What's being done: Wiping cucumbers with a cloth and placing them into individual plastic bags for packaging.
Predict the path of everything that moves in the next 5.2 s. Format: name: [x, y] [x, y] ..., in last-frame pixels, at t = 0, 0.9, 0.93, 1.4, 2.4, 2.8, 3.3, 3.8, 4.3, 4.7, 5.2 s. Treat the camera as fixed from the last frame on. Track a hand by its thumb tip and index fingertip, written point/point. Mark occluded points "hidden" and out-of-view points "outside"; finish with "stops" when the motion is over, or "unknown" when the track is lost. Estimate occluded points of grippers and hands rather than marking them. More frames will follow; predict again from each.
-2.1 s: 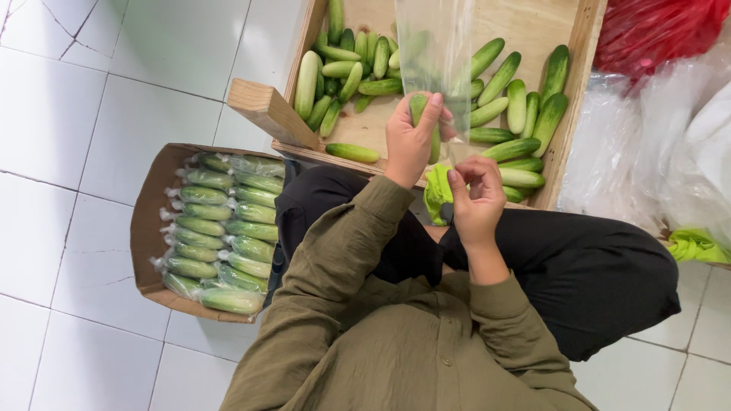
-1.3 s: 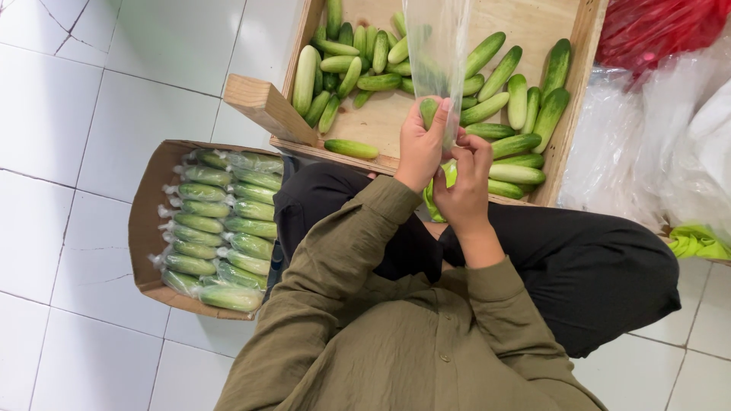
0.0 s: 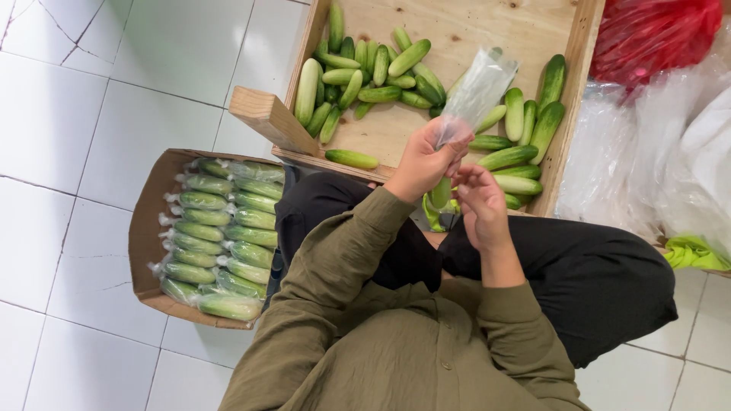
green cucumber: [441, 188] [434, 211] [434, 211] [441, 185] [424, 219] [428, 212] [450, 206] [468, 200] [474, 168] hidden hidden
clear plastic bag: [466, 114] [511, 151] [511, 149] [438, 112] [490, 168] [490, 172] [497, 136] [470, 193] [474, 162] [456, 138] [476, 141]
left hand: [466, 135]/[467, 136] [500, 169]/[479, 185] [497, 164]/[477, 182] [431, 106]/[445, 136] [488, 164]/[469, 191] [504, 176]/[486, 184] [485, 141]/[475, 138] [487, 161]/[487, 156] [475, 146]/[473, 138] [458, 134]/[454, 130] [476, 139]/[474, 137]
right hand: [461, 187]/[464, 169] [566, 104]/[567, 110] [575, 103]/[571, 112] [432, 189]/[425, 178] [500, 180]/[490, 129] [533, 140]/[531, 142] [531, 128]/[527, 123] [461, 162]/[465, 152] [450, 171]/[449, 149] [448, 153]/[455, 149] [474, 152]/[477, 149]

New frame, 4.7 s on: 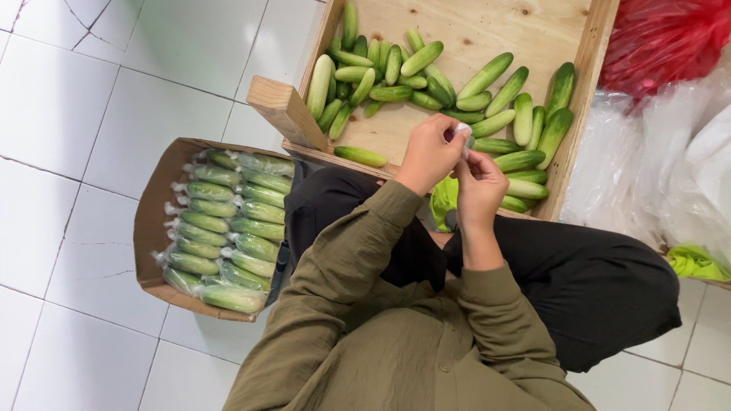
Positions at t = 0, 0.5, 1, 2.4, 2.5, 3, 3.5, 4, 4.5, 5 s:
green cucumber: hidden hidden hidden [450, 185] [448, 186] [453, 193] [464, 204] [457, 171] [293, 178] [213, 184]
clear plastic bag: [463, 139] [483, 142] [486, 150] [452, 178] [452, 178] [456, 187] [468, 199] [457, 163] [288, 173] [207, 183]
left hand: [465, 135]/[461, 131] [483, 140]/[481, 139] [483, 157]/[480, 149] [467, 142]/[471, 133] [468, 143]/[470, 131] [479, 153]/[481, 144] [499, 174]/[507, 151] [459, 137]/[449, 120] [256, 157]/[248, 149] [227, 201]/[223, 196]
right hand: [455, 154]/[461, 150] [481, 152]/[484, 150] [489, 157]/[492, 156] [477, 139]/[476, 144] [479, 141]/[478, 146] [492, 147]/[493, 138] [515, 141]/[510, 157] [490, 145]/[448, 152] [315, 203]/[314, 188] [228, 196]/[231, 190]

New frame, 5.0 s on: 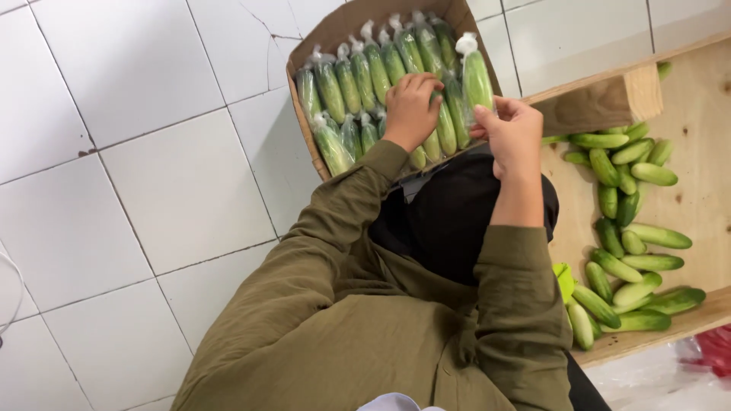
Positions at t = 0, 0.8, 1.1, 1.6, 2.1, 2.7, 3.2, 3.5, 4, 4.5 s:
green cucumber: [477, 85] [440, 59] [434, 65] stops
clear plastic bag: [475, 78] [438, 55] [433, 62] stops
lime green cloth: [562, 281] [562, 281] [562, 281] [562, 281] [555, 304] [543, 296] [542, 294] [549, 298] [630, 372] [641, 354]
pale green cucumber: [527, 182] [527, 182] [527, 182] [527, 182] [527, 182] [519, 193] [528, 203] [649, 327] [629, 338] [599, 343]
left hand: [439, 98]/[440, 89] [438, 106]/[436, 88] [438, 105]/[438, 86] [435, 117]/[430, 95] [661, 277]/[676, 282] [538, 218]/[535, 215] [553, 225]/[547, 224] [668, 312]/[668, 311] [661, 309]/[654, 325] [643, 316]/[635, 322]
right hand: [476, 108]/[479, 105] [443, 89]/[450, 79] [436, 88]/[457, 75] [539, 156]/[542, 143] [545, 316]/[567, 309] [533, 312]/[557, 305] [539, 310]/[553, 303] [558, 324]/[569, 311] outside/[658, 397] [638, 362]/[672, 352]

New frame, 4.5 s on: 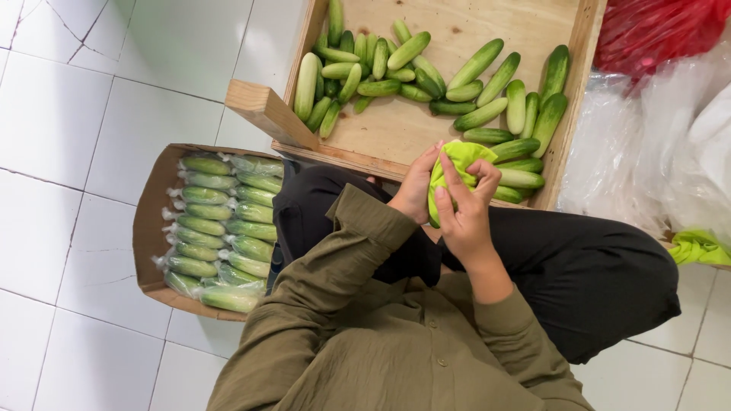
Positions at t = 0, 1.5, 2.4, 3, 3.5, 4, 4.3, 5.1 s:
lime green cloth: [459, 169] [504, 154] [479, 145] [445, 186] [470, 144] [430, 183] [461, 147] [466, 170]
pale green cucumber: [437, 194] [464, 173] [458, 186] [458, 151] [457, 179] [460, 153] [462, 176] [447, 151]
left hand: [447, 139]/[458, 145] [464, 139]/[479, 145] [468, 139]/[474, 141] [446, 127]/[453, 130] [466, 150]/[466, 140] [448, 133]/[454, 134] [467, 148]/[471, 139] [440, 124]/[450, 132]
right hand: [441, 185]/[443, 155] [523, 129]/[504, 128] [491, 136]/[474, 127] [460, 178]/[467, 143] [497, 137]/[480, 131] [439, 190]/[471, 156] [470, 158]/[494, 134] [473, 186]/[481, 152]

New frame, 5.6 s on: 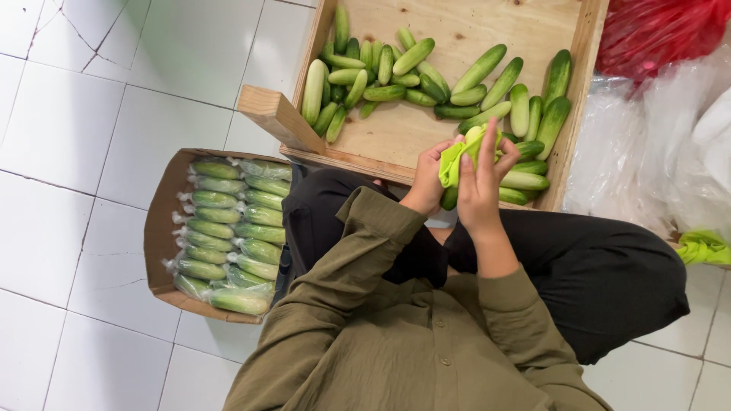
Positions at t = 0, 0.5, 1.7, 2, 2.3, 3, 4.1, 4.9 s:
lime green cloth: [461, 158] [442, 187] [475, 181] [454, 185] [454, 184] [456, 171] [438, 178] [445, 160]
pale green cucumber: [460, 169] [455, 153] [460, 161] [456, 155] [471, 152] [474, 151] [459, 149] [460, 170]
left hand: [459, 138]/[466, 148] [443, 128]/[450, 132] [452, 128]/[470, 126] [447, 129]/[461, 130] [460, 135]/[467, 147] [463, 145]/[470, 146] [444, 130]/[454, 140] [460, 131]/[465, 148]
right hand: [466, 158]/[489, 125] [447, 189]/[478, 157] [493, 177]/[517, 147] [443, 183]/[490, 150] [463, 157]/[493, 130] [490, 147]/[489, 134] [466, 153]/[485, 132] [483, 140]/[491, 120]

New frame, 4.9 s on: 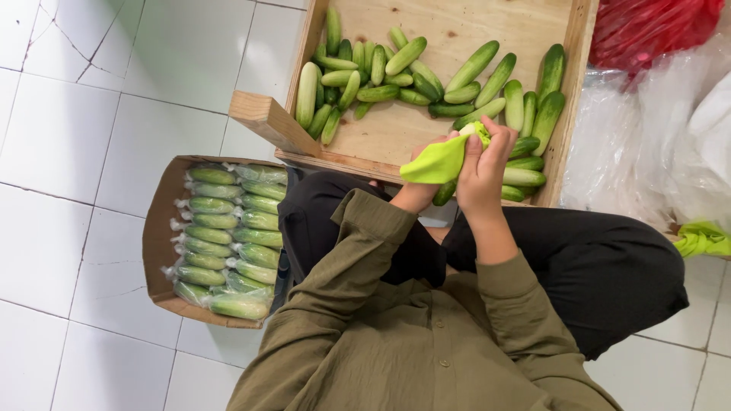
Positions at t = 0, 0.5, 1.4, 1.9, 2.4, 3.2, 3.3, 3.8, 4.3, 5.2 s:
lime green cloth: [440, 160] [425, 196] [438, 184] [447, 180] stops
pale green cucumber: [456, 169] [417, 137] [435, 152] [587, 198] [608, 197] [656, 200] [678, 208] [638, 201] [558, 174] [566, 181]
clear plastic bag: hidden hidden hidden hidden hidden hidden hidden [588, 184] [502, 172] [506, 129]
left hand: [454, 130]/[460, 147] [403, 109]/[420, 129] [429, 125]/[436, 143] [583, 160]/[585, 177] [582, 173]/[595, 165] [640, 187]/[624, 179] [649, 183]/[647, 183] [598, 210]/[592, 209] [504, 171]/[512, 150] [476, 128]/[478, 124]
right hand: [476, 139]/[483, 119] [442, 175]/[444, 159] [447, 175]/[455, 156] [574, 202]/[571, 200] [599, 197]/[594, 194] [649, 203]/[642, 189] [662, 203]/[664, 195] [592, 192]/[622, 195] [517, 171]/[539, 170] [553, 196]/[582, 171]

